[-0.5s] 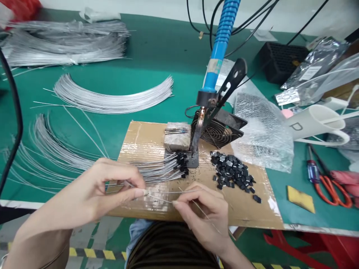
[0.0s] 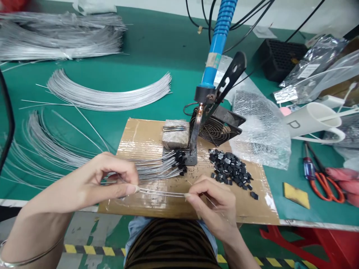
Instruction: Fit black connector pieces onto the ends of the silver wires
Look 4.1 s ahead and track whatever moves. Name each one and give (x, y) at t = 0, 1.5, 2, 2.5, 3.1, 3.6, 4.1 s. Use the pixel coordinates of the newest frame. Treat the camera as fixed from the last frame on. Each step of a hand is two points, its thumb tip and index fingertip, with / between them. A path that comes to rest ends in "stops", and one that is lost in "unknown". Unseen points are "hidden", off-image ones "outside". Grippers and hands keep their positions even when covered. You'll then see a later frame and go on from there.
small bunch of thin silver wires: (140, 190) (138, 163) stops
left hand: (137, 186)/(130, 198) (180, 173)/(176, 179) (179, 173)/(178, 179) (179, 177)/(180, 179) (180, 173)/(180, 177) (183, 174)/(183, 180) (182, 177)/(181, 184)
right hand: (186, 195)/(189, 203) (195, 175)/(186, 175) (189, 176)/(184, 177) (192, 173)/(188, 177) (196, 171)/(189, 171) (191, 174)/(187, 173) (193, 173)/(189, 178)

